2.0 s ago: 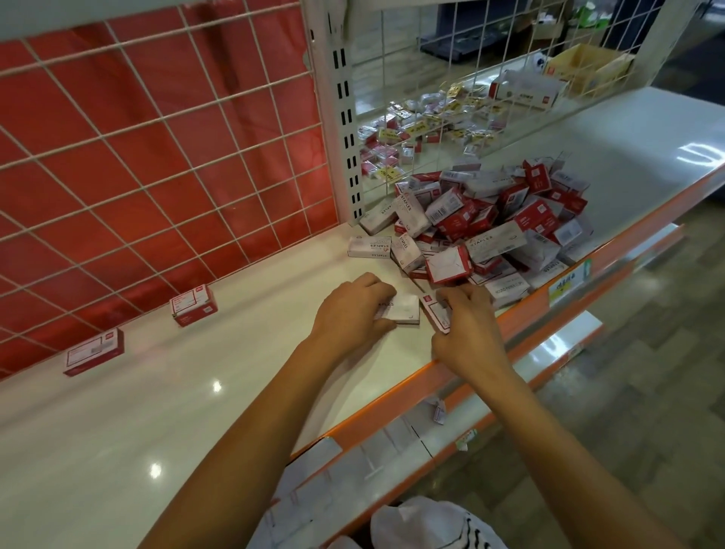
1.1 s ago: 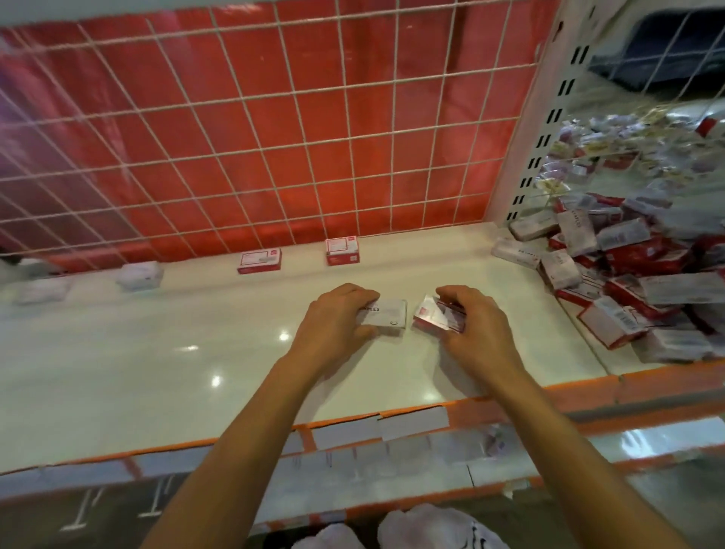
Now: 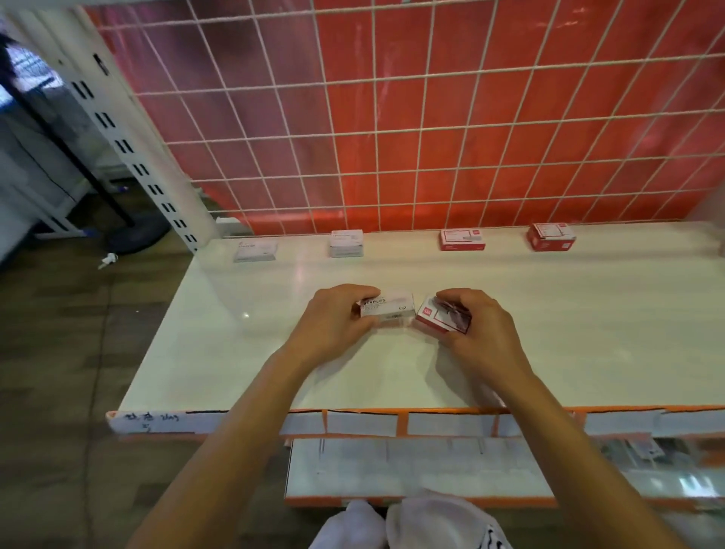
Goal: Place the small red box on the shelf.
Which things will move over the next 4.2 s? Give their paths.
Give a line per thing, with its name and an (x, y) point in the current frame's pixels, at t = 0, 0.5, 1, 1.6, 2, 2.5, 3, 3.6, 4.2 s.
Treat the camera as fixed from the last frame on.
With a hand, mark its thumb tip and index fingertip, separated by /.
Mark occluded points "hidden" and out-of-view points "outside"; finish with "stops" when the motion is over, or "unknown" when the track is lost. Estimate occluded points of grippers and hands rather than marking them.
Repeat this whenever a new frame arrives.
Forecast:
small white staples box: (387, 307) (351, 313) (293, 298) (247, 290) (236, 283) stops
small red box with white label: (443, 317) (420, 323) (363, 310) (318, 303) (304, 294) (303, 288) (307, 289) (296, 295) (298, 294)
left hand: (376, 317)/(377, 288) (343, 322)/(338, 294) (276, 291)/(285, 292) (242, 297)/(249, 283) (233, 288)/(239, 270) (244, 267)/(248, 251) (272, 250)/(273, 230) (245, 257)/(241, 231) (236, 254)/(236, 231)
right hand: (439, 328)/(433, 296) (432, 339)/(410, 301) (367, 325)/(353, 290) (323, 317)/(310, 286) (313, 307)/(296, 278) (304, 299)/(296, 271) (307, 303)/(298, 272) (304, 309)/(288, 280) (306, 307)/(289, 279)

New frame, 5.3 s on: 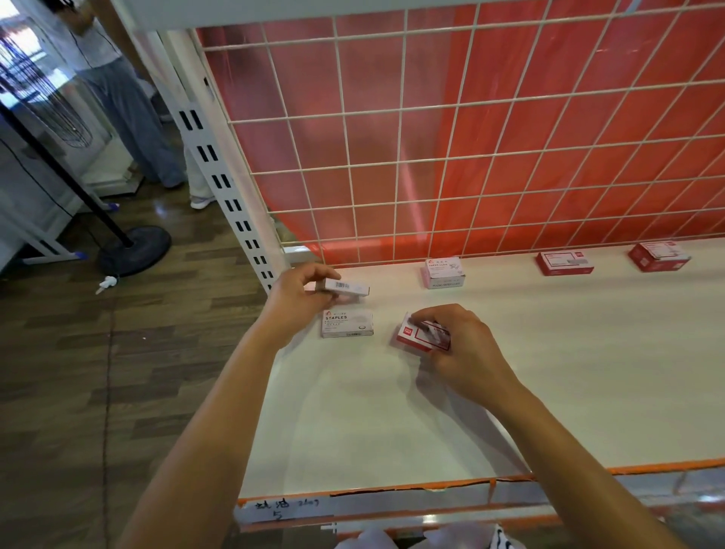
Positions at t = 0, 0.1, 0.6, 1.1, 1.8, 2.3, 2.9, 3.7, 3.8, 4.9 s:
small white staples box: (344, 288) (341, 287) (341, 288) (347, 289) (335, 276) (343, 275) (348, 281) (348, 273) (350, 273) (343, 290)
left hand: (333, 295)/(337, 280) (336, 295)/(333, 280) (333, 296)/(331, 268) (332, 295)/(334, 266) (345, 288)/(335, 264) (369, 287)/(336, 261) (359, 288)/(362, 257) (363, 310)/(362, 247) (368, 304)/(356, 252) (345, 275)/(347, 265)

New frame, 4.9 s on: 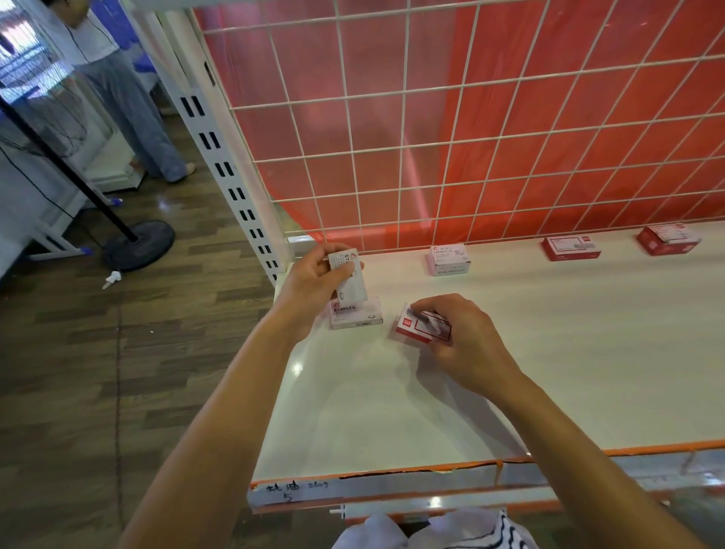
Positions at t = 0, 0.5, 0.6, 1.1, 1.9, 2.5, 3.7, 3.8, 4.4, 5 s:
small white staples box: (356, 315) (356, 315) (356, 315) (356, 312) (358, 289) hidden (346, 294) stops
small red box with white label: (424, 325) (422, 324) (421, 324) (419, 319) (421, 313) (435, 307) (637, 319) (637, 322) (631, 351) (679, 312)
left hand: (349, 262)/(351, 252) (342, 284)/(337, 257) (343, 280)/(340, 253) (361, 314)/(354, 293) (360, 293)/(361, 269) (412, 313)/(407, 272) (660, 347)/(631, 302) (677, 364)/(641, 305) (651, 373)/(640, 324) (695, 325)/(664, 276)
right hand: (427, 340)/(409, 306) (428, 338)/(408, 305) (427, 338)/(406, 304) (424, 332)/(405, 299) (426, 325)/(407, 292) (443, 318)/(430, 280) (654, 313)/(660, 294) (657, 314)/(662, 300) (648, 369)/(645, 317) (695, 324)/(691, 290)

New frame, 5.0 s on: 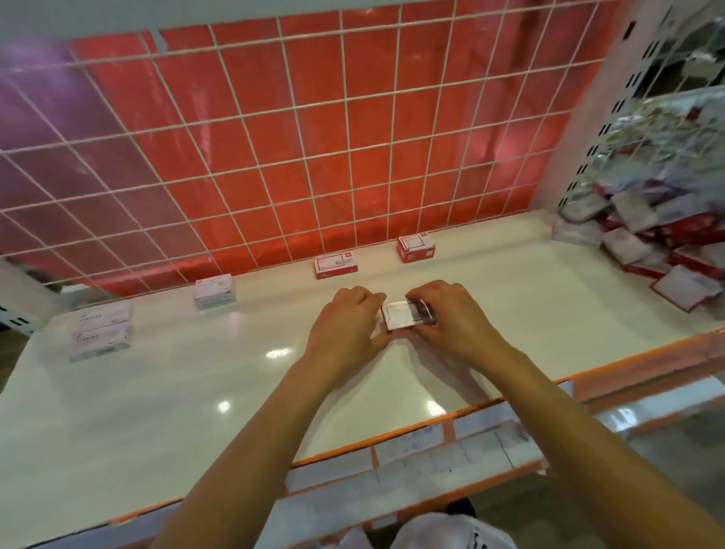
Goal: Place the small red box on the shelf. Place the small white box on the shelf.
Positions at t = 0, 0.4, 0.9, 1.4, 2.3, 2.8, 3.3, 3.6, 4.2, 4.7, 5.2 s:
small red box with white label: (407, 314) (375, 267) (355, 270) (341, 267) stops
small red box with white label: (335, 265) (335, 265) (306, 272) (308, 270) (311, 271) (305, 272) stops
left hand: (400, 325)/(385, 284) (340, 278)/(344, 250) (308, 282)/(314, 270) (327, 275)/(323, 249) (326, 277)/(310, 247) (361, 278)/(346, 251) (355, 287)/(317, 266) (347, 290)/(319, 267) (400, 265)/(383, 241) (549, 250)/(539, 228) (659, 259)/(649, 228)
right hand: (401, 324)/(405, 294) (382, 272)/(378, 249) (363, 274)/(361, 251) (343, 272)/(342, 256) (346, 275)/(344, 249) (364, 280)/(363, 252) (360, 299)/(352, 261) (352, 302)/(348, 263) (410, 275)/(399, 247) (561, 259)/(549, 230) (664, 249)/(653, 233)

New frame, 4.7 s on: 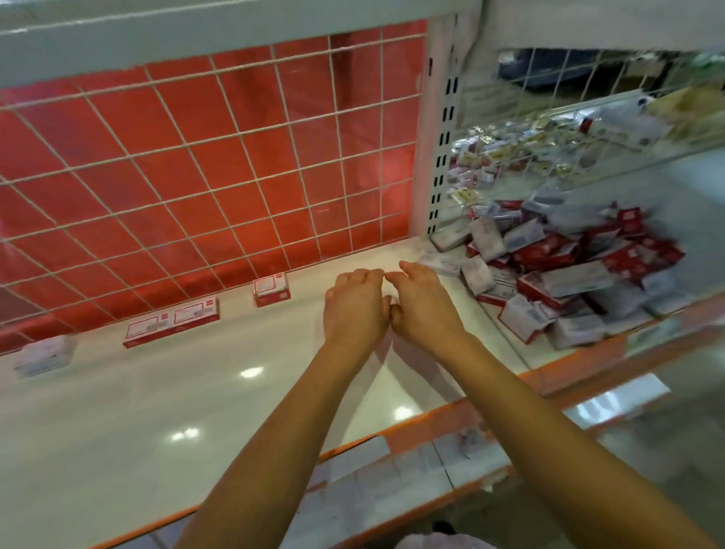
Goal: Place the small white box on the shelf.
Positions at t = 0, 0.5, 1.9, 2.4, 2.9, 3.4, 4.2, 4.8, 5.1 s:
small white staples box: (477, 275) (479, 279) (459, 289) (395, 310) (301, 345) (201, 386) (115, 417) outside outside
small white staples box: (578, 278) (578, 278) (527, 276) (447, 296) (349, 330) (230, 377) (133, 407) outside outside
left hand: (384, 288)/(379, 264) (494, 290)/(489, 258) (458, 307)/(458, 272) (392, 330)/(389, 292) (285, 372)/(293, 333) (171, 414)/(182, 372) (92, 440)/(88, 395) outside outside
right hand: (393, 298)/(387, 266) (495, 281)/(490, 263) (541, 288)/(535, 260) (460, 307)/(449, 280) (370, 333)/(351, 301) (252, 379)/(243, 339) (158, 404)/(149, 372) (6, 432)/(4, 410) outside

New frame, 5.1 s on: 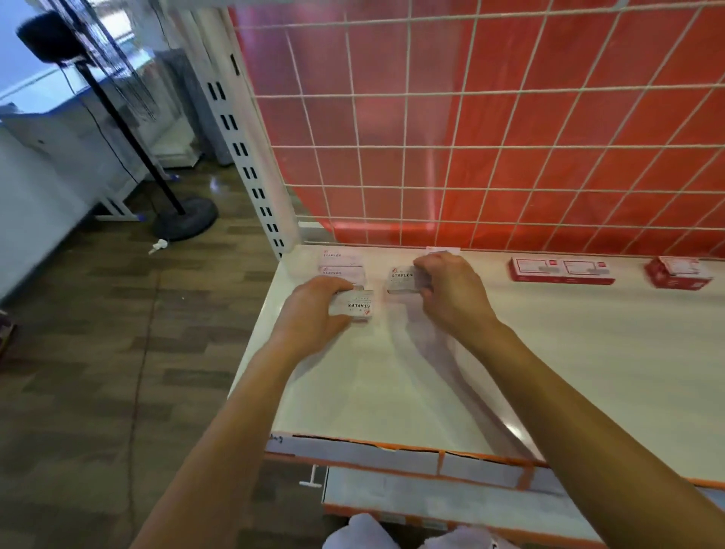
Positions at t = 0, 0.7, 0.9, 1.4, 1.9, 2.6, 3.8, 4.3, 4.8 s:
small white staples box: (351, 304) (327, 304) (326, 305) (319, 299) (314, 274) (335, 281) (369, 285) stops
small white staples box: (407, 280) (381, 264) (374, 265) (370, 261) (365, 259) (357, 256) stops
left hand: (355, 315)/(352, 286) (325, 315)/(331, 282) (324, 316)/(332, 283) (318, 309)/(323, 277) (318, 284)/(312, 261) (330, 302)/(336, 269) (328, 298)/(326, 246) (315, 289)/(339, 255) (313, 293)/(326, 259)
right hand: (426, 284)/(418, 275) (391, 267)/(387, 250) (384, 269)/(378, 256) (378, 268)/(375, 254) (333, 278)/(329, 257) (347, 270)/(345, 260) (378, 295)/(378, 277) (363, 295)/(366, 257) (365, 298)/(376, 264)

